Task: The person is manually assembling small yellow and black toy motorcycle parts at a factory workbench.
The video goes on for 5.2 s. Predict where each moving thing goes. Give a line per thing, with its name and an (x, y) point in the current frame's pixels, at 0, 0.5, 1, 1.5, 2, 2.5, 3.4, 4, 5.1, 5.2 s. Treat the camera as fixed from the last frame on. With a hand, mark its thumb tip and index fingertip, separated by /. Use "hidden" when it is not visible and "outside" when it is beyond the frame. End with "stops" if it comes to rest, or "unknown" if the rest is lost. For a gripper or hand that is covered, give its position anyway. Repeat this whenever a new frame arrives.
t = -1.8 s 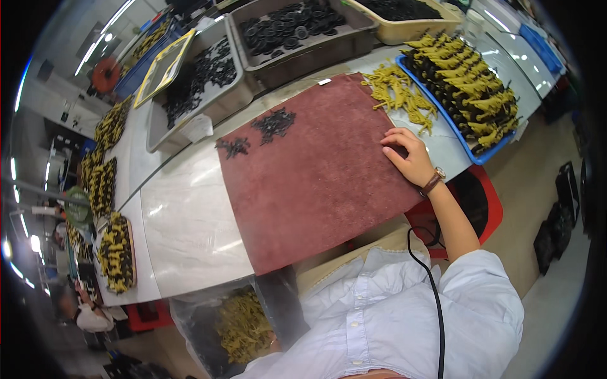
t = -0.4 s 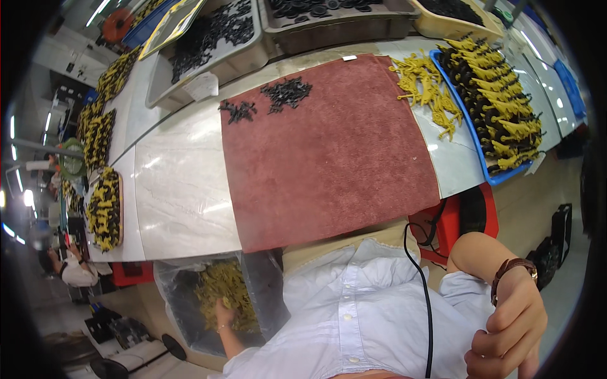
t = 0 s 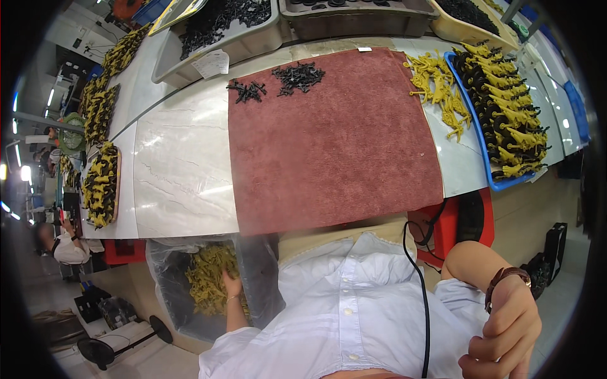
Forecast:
metal tray lined with white paper: hidden hidden hidden (88, 228) (88, 228) (92, 224) (76, 238) (44, 161) outside (181, 1)
left hand: (242, 274)/(226, 265) (255, 255)/(243, 241) (259, 270)/(252, 258) (160, 251)/(159, 247) (111, 233)/(110, 230) (100, 224)/(104, 221) (80, 260)/(83, 262) (42, 210)/(43, 201) (179, 11)/(177, 15) (180, 11)/(177, 15)

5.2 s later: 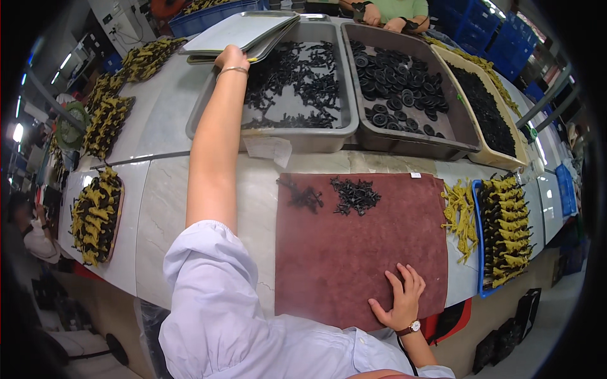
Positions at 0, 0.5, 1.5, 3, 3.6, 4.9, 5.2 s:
metal tray lined with white paper: (240, 32) (248, 35) (263, 27) stops
blue tray of yellow and black assemblies: (503, 230) (503, 230) (503, 230) (477, 222) (477, 229) (424, 297) (326, 357)
tan tray of yellow and black assemblies: (97, 216) (97, 216) (96, 221) (85, 210) stops
left hand: (236, 45)/(229, 47) (246, 41)/(249, 49) (112, 229)/(114, 219) (444, 158)/(448, 158) (473, 160)/(467, 170) (279, 311)/(315, 288) (188, 364)/(208, 340)

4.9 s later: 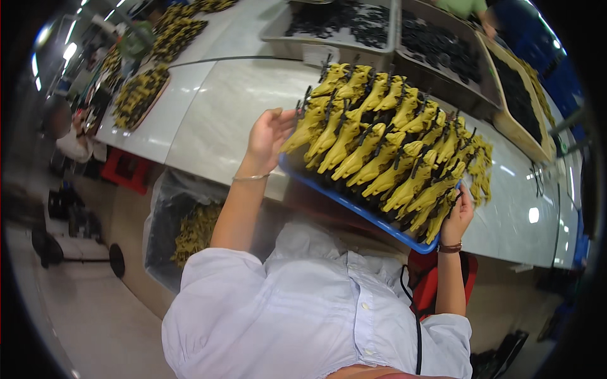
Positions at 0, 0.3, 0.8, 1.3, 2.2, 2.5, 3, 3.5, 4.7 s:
blue tray of yellow and black assemblies: (377, 152) (292, 189) (237, 133) (233, 132) (226, 109) (214, 105) (213, 103) (203, 95) (161, 96)
left hand: (278, 111)/(303, 114) (199, 164)/(222, 154) (176, 180)/(187, 174) (193, 181)/(196, 170) (193, 157)/(202, 155) (184, 158)/(188, 152) (241, 118)/(250, 112) (221, 106)/(226, 102) (176, 100)/(180, 97)
right hand: (457, 194)/(457, 182) (388, 147)/(386, 137) (296, 103)/(291, 99) (324, 100)/(322, 90) (284, 97)/(279, 97) (261, 94)/(260, 94) (348, 117)/(347, 103) (415, 154)/(418, 144) (410, 160)/(417, 149)

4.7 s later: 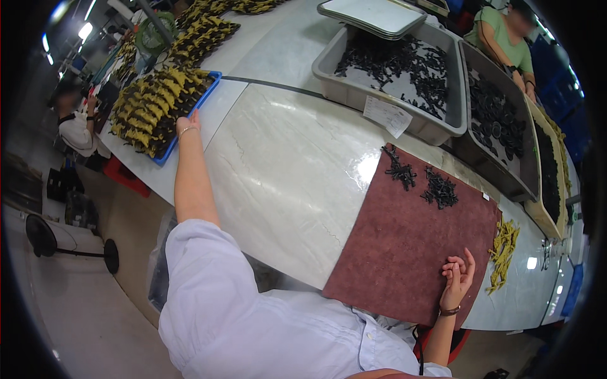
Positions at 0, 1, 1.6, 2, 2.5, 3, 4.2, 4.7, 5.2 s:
metal tray lined with white paper: (373, 13) (384, 11) (396, 7) outside (477, 296) (509, 276) (513, 269) (508, 274) (508, 274)
left hand: (181, 119)/(187, 114) (364, 31)/(367, 28) outside outside (427, 283)/(423, 296) (391, 263)/(402, 251) (249, 273)/(235, 259) (258, 292)/(241, 264) (258, 285)/(238, 264)
right hand: (457, 264)/(465, 249) (447, 271)/(452, 257) (446, 268)/(451, 255) (448, 263)/(450, 251) (515, 312)/(513, 296) (495, 332)/(496, 327) (501, 317)/(499, 319) (510, 294)/(522, 305) (481, 252)/(502, 248)

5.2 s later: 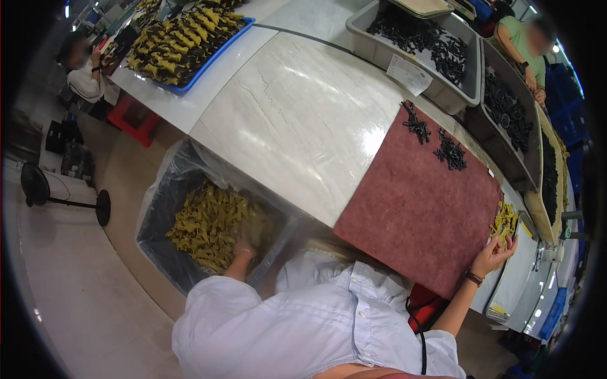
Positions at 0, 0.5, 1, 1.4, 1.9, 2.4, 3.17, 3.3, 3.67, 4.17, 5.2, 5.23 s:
small handful of yellow plastic parts: hidden hidden hidden hidden hidden hidden (192, 224) (214, 214) (423, 200) (419, 205) stops
left hand: (260, 250)/(241, 226) (247, 246)/(241, 237) (259, 222)/(254, 226) (254, 217)/(255, 224) (252, 206)/(260, 213) (248, 209)/(250, 215) (216, 240)/(192, 223) (249, 228)/(219, 197) (415, 231)/(438, 204) (383, 191)/(392, 164) (263, 220)/(242, 205) (269, 219)/(246, 204)
right hand: (498, 239)/(516, 239) (482, 228)/(497, 218) (480, 224)/(494, 215) (478, 227)/(493, 217) (479, 230)/(494, 219) (477, 231)/(491, 221) (471, 232)/(487, 219) (470, 233)/(486, 219) (465, 235)/(483, 221) (464, 236)/(481, 221) (476, 227)/(486, 217) (476, 227)/(486, 217)

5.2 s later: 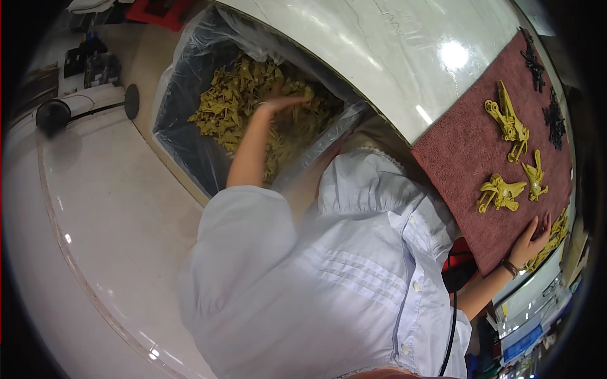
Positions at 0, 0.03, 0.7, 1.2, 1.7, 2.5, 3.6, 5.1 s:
large handful of yellow plastic parts: hidden hidden hidden hidden hidden hidden (266, 97) (482, 93)
left hand: (307, 104)/(283, 83) (315, 104)/(288, 83) (227, 28)/(234, 25) (229, 28)/(243, 17) (261, 55)/(256, 51) (290, 97)/(278, 74) (282, 116)/(272, 99) (304, 111)/(291, 95)

